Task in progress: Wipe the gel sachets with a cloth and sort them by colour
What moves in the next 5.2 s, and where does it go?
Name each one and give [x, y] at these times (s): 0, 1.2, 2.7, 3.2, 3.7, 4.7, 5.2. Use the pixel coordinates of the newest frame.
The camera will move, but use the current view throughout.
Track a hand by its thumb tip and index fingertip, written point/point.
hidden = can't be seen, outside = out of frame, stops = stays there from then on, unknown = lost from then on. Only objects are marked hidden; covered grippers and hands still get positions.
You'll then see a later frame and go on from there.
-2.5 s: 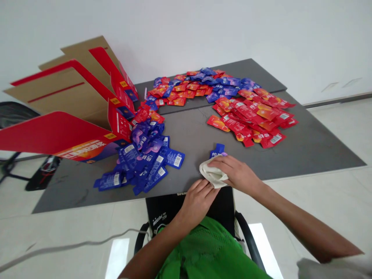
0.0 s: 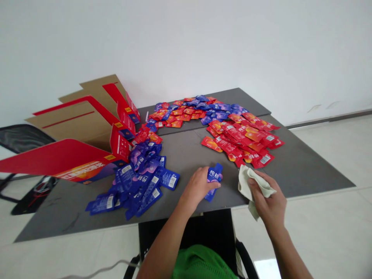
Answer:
blue gel sachet: [213, 181] [123, 175] hidden hidden hidden hidden hidden
left hand: [218, 183]/[212, 173] [132, 160]/[127, 169] [140, 147]/[138, 151] [137, 148]/[139, 158] [132, 149]/[135, 158] [183, 128]/[180, 127] [184, 129]/[181, 124]

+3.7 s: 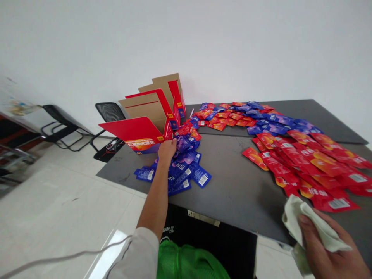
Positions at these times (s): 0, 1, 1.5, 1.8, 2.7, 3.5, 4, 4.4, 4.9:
white cloth: hidden [304, 223] [302, 224] [302, 223] [304, 224] [302, 223] [234, 199] [242, 169] [236, 171]
red gel sachet: hidden hidden hidden [217, 123] [252, 145] [235, 189] [234, 186] [232, 190] [231, 191]
left hand: [175, 139]/[176, 147] [225, 132]/[223, 130] [225, 133]/[223, 127] [225, 132]/[224, 127] [257, 140]/[253, 138] [241, 215]/[243, 194] [224, 229]/[233, 221] [222, 225]/[232, 220] [222, 224]/[231, 220]

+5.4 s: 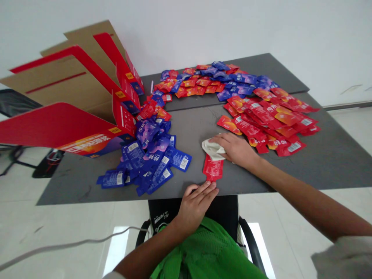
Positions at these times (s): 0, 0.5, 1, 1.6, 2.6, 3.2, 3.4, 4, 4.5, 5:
white cloth: [213, 150] [211, 162] [211, 178] [246, 148] [254, 160] [215, 159] [223, 144] [217, 143] [216, 146] [238, 141]
left hand: [211, 198]/[218, 191] [212, 198]/[219, 192] [213, 198]/[218, 193] [223, 178]/[217, 165] [213, 184]/[214, 169] [213, 204]/[220, 196] [212, 203]/[220, 196] [213, 202]/[220, 196] [214, 203]/[220, 196] [230, 189]/[217, 168]
right hand: [219, 150]/[210, 142] [217, 163]/[206, 156] [218, 177]/[206, 171] [245, 150]/[245, 136] [253, 156]/[255, 146] [220, 162]/[211, 152] [226, 146]/[220, 134] [220, 143]/[215, 132] [220, 150]/[213, 140] [236, 140]/[239, 128]

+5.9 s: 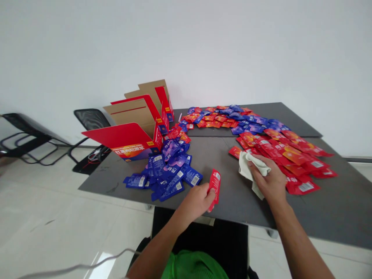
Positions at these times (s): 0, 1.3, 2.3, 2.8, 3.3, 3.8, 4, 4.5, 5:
white cloth: [251, 167] [252, 193] [249, 189] [249, 188] [249, 188] [249, 188] [250, 187] [259, 188] [261, 187]
red gel sachet: [214, 188] [270, 153] hidden hidden hidden hidden hidden hidden hidden
blue gel sachet: hidden hidden hidden hidden hidden [255, 124] [264, 112] [243, 170] [214, 184]
left hand: [214, 189]/[214, 198] [273, 147]/[278, 152] unknown
right hand: [249, 164]/[253, 156] [250, 184]/[248, 177] [249, 184]/[247, 177] [249, 184]/[247, 177] [249, 184]/[248, 177] [250, 183]/[248, 176] [251, 182]/[247, 176] [255, 180]/[254, 174] [257, 179]/[261, 175]

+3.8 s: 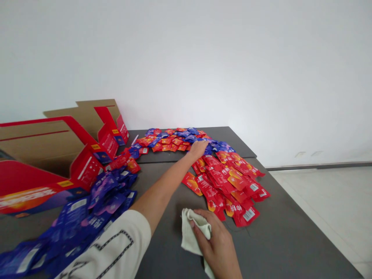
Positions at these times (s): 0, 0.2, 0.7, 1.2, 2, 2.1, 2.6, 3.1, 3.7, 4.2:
white cloth: [195, 232] [196, 230] [206, 228] [208, 226] [149, 255] [153, 240] [153, 236] [160, 199] [159, 197] [159, 215]
blue gel sachet: [208, 146] [211, 136] [183, 210] [156, 233] [159, 224] [159, 221] [160, 221] [161, 233] [161, 235] [162, 239]
left hand: [209, 147]/[209, 144] [207, 136]/[208, 138] [181, 197]/[181, 203] [155, 247]/[152, 214] outside/[169, 272] outside/[169, 272] outside/[168, 273] outside/[167, 275] outside outside
right hand: [196, 224]/[194, 214] [196, 223]/[194, 213] [200, 218]/[203, 207] [202, 218]/[210, 206] [155, 251]/[147, 236] [158, 241]/[147, 232] [160, 235]/[149, 222] [163, 199]/[157, 187] [161, 197]/[157, 186] [161, 216]/[154, 206]

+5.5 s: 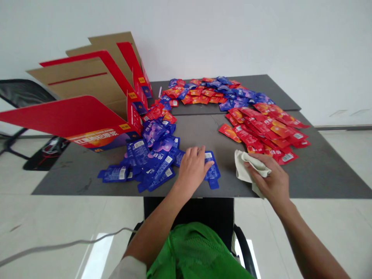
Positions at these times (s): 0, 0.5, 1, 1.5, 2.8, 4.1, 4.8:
white cloth: [249, 167] [252, 172] [254, 171] [253, 170] [209, 158] [212, 186] [245, 164]
blue gel sachet: [211, 169] [209, 171] [216, 156] [215, 175] [214, 175] [214, 169] [216, 173]
left hand: [212, 160]/[206, 148] [212, 165]/[206, 151] [220, 156]/[224, 154] [218, 204]/[221, 187] [209, 198]/[218, 193] [213, 201]/[216, 201] [220, 171]/[215, 161]
right hand: [247, 166]/[247, 155] [250, 170]/[251, 160] [252, 168]/[254, 160] [252, 167]/[254, 158] [212, 158]/[205, 151] [219, 189]/[206, 179] [244, 161]/[246, 151]

